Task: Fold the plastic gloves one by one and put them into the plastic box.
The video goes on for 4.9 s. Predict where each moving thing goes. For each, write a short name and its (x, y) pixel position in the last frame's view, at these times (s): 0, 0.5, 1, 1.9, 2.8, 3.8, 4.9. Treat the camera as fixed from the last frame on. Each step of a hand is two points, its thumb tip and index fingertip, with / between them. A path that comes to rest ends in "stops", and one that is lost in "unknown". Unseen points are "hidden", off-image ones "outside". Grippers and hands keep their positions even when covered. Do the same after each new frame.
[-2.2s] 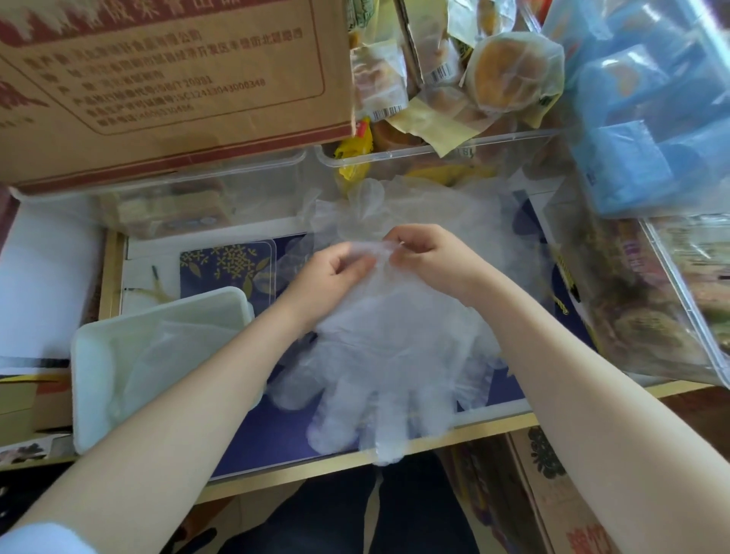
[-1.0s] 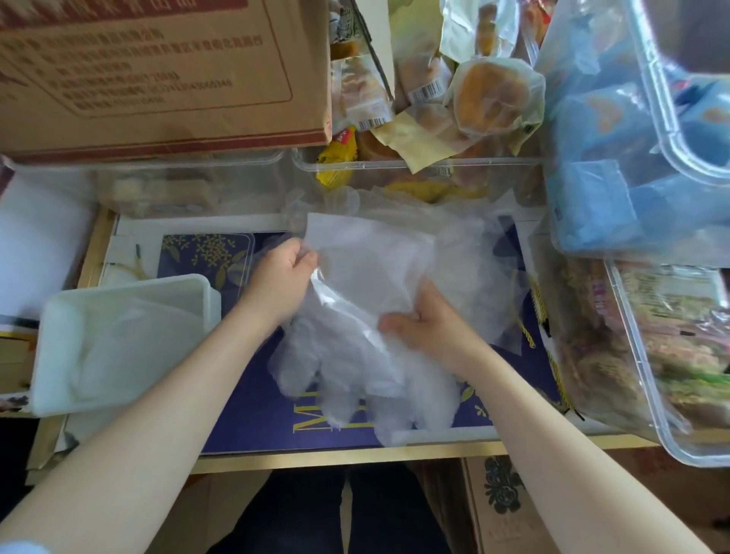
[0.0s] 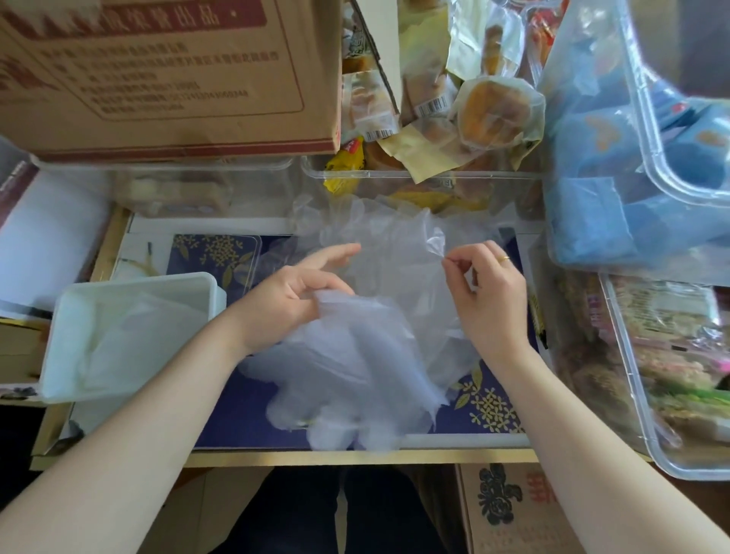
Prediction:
stack of clear plastic gloves: (348, 366) (370, 368) (328, 344) (381, 338) (379, 330) (320, 304) (280, 391)
clear plastic glove: (416, 286) (439, 281) (437, 297) hidden hidden hidden hidden
left hand: (355, 307)/(364, 311) (377, 300)/(384, 303) (294, 266)/(296, 263) (377, 260)/(390, 250) (321, 273)/(347, 274) (259, 229)/(264, 252) (322, 322)/(333, 326)
right hand: (448, 256)/(449, 260) (437, 264)/(451, 235) (498, 223)/(477, 224) (386, 257)/(393, 250) (366, 257)/(426, 254) (359, 343)/(359, 336) (420, 264)/(423, 285)

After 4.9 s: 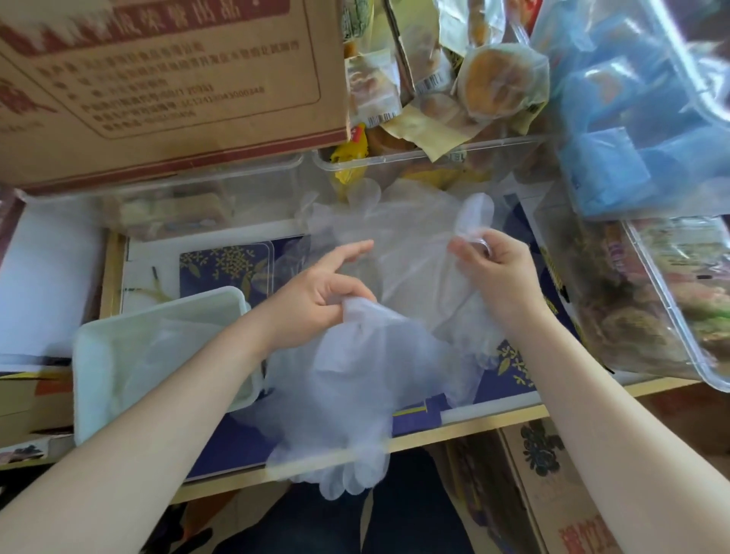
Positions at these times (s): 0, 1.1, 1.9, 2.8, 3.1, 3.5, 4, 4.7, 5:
stack of clear plastic gloves: (348, 388) (322, 377) (310, 389) (345, 282) (353, 269) (338, 244) (356, 229) (385, 286) (375, 305)
clear plastic glove: (439, 268) (393, 305) (405, 287) (470, 235) (481, 265) (496, 209) (441, 276) hidden hidden
left hand: (373, 312)/(386, 314) (346, 292)/(356, 291) (331, 295)/(331, 298) (312, 195)/(323, 200) (310, 190)/(319, 201) (294, 161)/(291, 190) (318, 161)/(330, 182) (410, 258)/(398, 207) (373, 246)/(401, 241)
right hand: (450, 240)/(454, 261) (365, 267)/(363, 274) (474, 290)/(458, 288) (497, 177)/(526, 189) (497, 163)/(510, 182) (509, 115)/(524, 110) (422, 152)/(420, 171) (406, 157)/(382, 189) (379, 214)/(398, 156)

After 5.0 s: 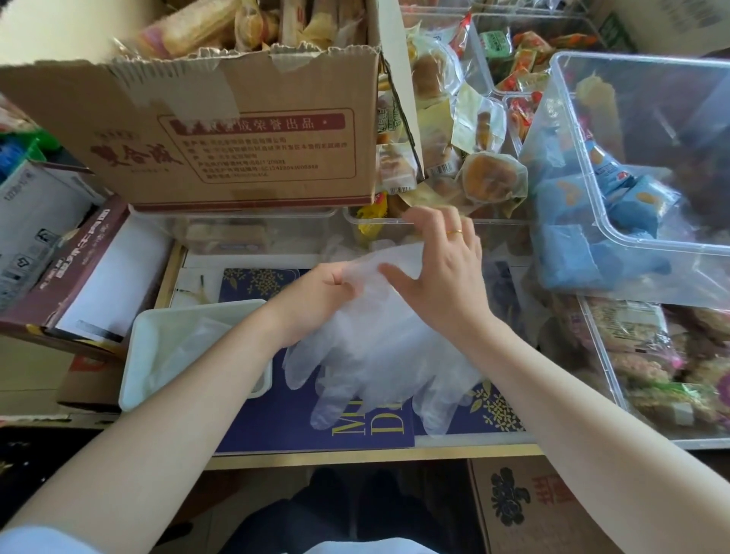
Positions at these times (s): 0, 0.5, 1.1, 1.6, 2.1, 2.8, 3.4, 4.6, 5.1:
stack of clear plastic gloves: (371, 326) (391, 370) (392, 356) (383, 343) (376, 337) (380, 345) (373, 344) (378, 352) (383, 347)
left hand: (375, 283)/(396, 282) (354, 349)/(358, 347) (360, 317)/(365, 317) (350, 320)/(361, 306) (355, 305)/(363, 307) (347, 327)/(340, 329) (339, 323)/(324, 326) (354, 320)/(351, 295) (353, 321)/(342, 323)
right hand: (383, 261)/(403, 224) (382, 288)/(402, 290) (398, 283)/(406, 294) (394, 304)/(393, 302) (394, 293)/(387, 298) (378, 281)/(383, 239) (373, 296)/(389, 269) (368, 302)/(371, 295) (367, 302)/(379, 279)

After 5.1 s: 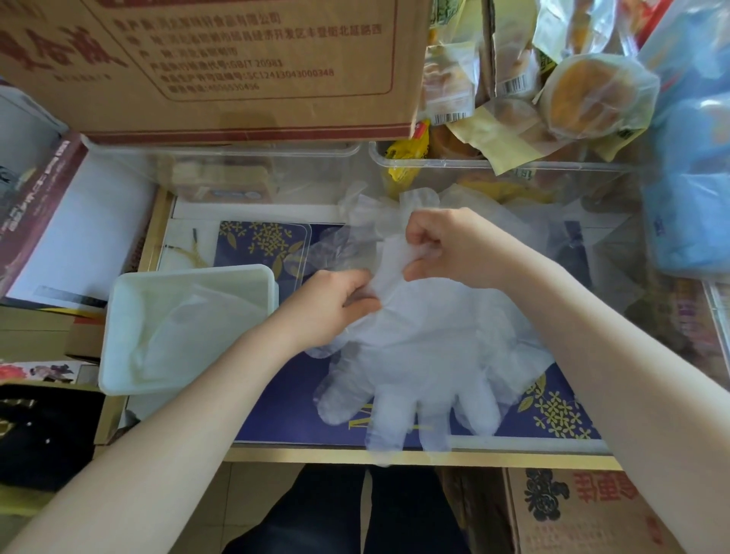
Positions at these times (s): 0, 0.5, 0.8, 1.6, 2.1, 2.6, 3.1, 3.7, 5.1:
stack of clear plastic gloves: (416, 337) (385, 279) (388, 282) (366, 332) (384, 379) (412, 389) (461, 382) (392, 295) (442, 293)
clear plastic glove: hidden hidden hidden hidden (487, 299) (492, 294) (528, 281) (536, 261) hidden
left hand: (378, 299)/(364, 301) (336, 274)/(340, 273) (342, 313)/(333, 275) (366, 239)/(367, 252) (433, 305)/(404, 317) (455, 308)/(439, 329) (502, 299)/(457, 314) (355, 214)/(352, 241) (432, 277)/(435, 261)
right hand: (398, 277)/(416, 247) (421, 298)/(409, 276) (422, 278)/(414, 273) (476, 321)/(481, 308) (540, 308)/(540, 311) (549, 304)/(547, 309) (560, 289)/(582, 245) (604, 191)/(594, 224) (450, 322)/(400, 289)

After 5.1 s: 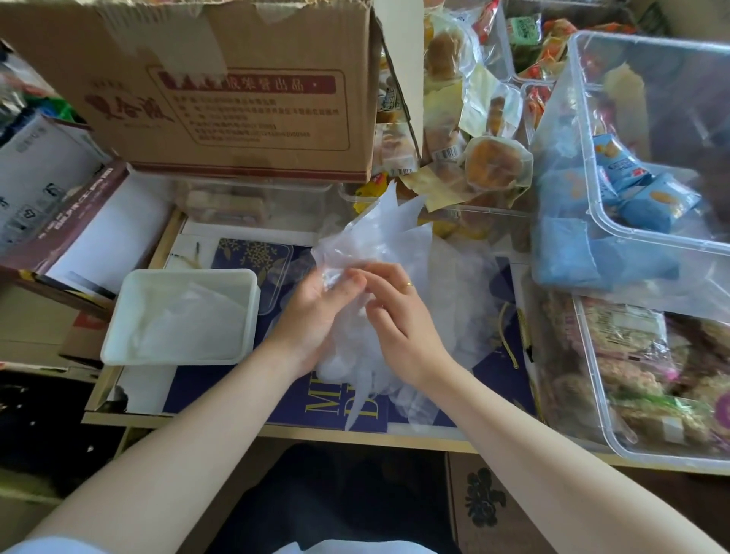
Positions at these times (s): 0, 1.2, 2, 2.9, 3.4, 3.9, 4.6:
stack of clear plastic gloves: (371, 280) (373, 336) (368, 299) (386, 264) (380, 267) (333, 289) (208, 304)
left hand: (362, 266)/(370, 260) (347, 287)/(355, 292) (333, 280)/(345, 271) (355, 268)/(358, 267) (334, 260)/(339, 259) (308, 256)/(306, 259) (218, 287)/(203, 244)
right hand: (372, 297)/(343, 277) (355, 274)/(354, 243) (403, 281)/(390, 295) (410, 279)/(399, 272) (412, 293)/(402, 285) (372, 291)/(379, 313) (242, 284)/(258, 295)

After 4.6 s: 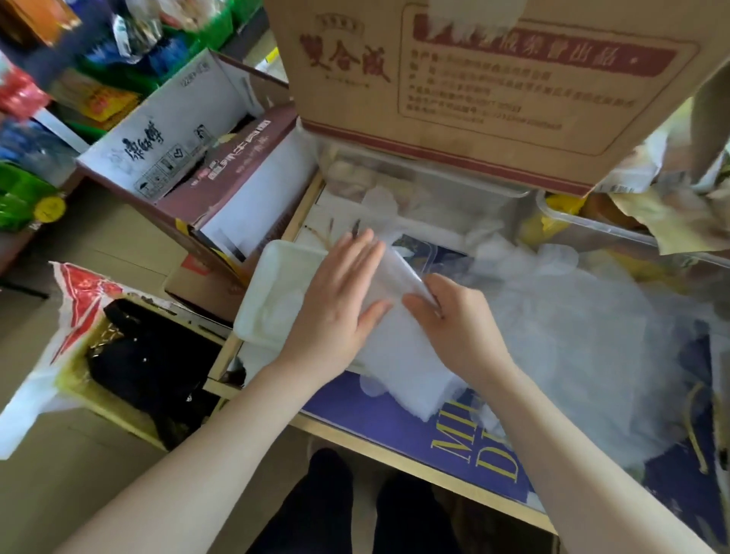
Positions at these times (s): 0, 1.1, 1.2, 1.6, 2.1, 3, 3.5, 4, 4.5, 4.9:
stack of clear plastic gloves: (399, 326) (331, 304) (337, 307) (337, 311) (357, 307) (339, 302) stops
clear plastic glove: hidden hidden hidden hidden hidden (598, 371) (597, 341) (516, 347) (503, 374) (529, 372)
left hand: (389, 294)/(377, 238) (280, 298)/(283, 298) (303, 313)/(289, 313) (297, 306)/(337, 265) (356, 287)/(362, 268) (597, 363)/(607, 351) (558, 321)/(562, 270) (521, 329)/(533, 330) (587, 357)/(575, 344) (449, 353)/(462, 355)
right hand: (407, 293)/(427, 312) (388, 303)/(384, 279) (385, 313)/(377, 287) (373, 322)/(355, 286) (434, 308)/(439, 293) (601, 371)/(629, 354) (635, 342)/(658, 352) (604, 372)/(622, 312) (533, 344)/(517, 335) (593, 326)/(595, 334)

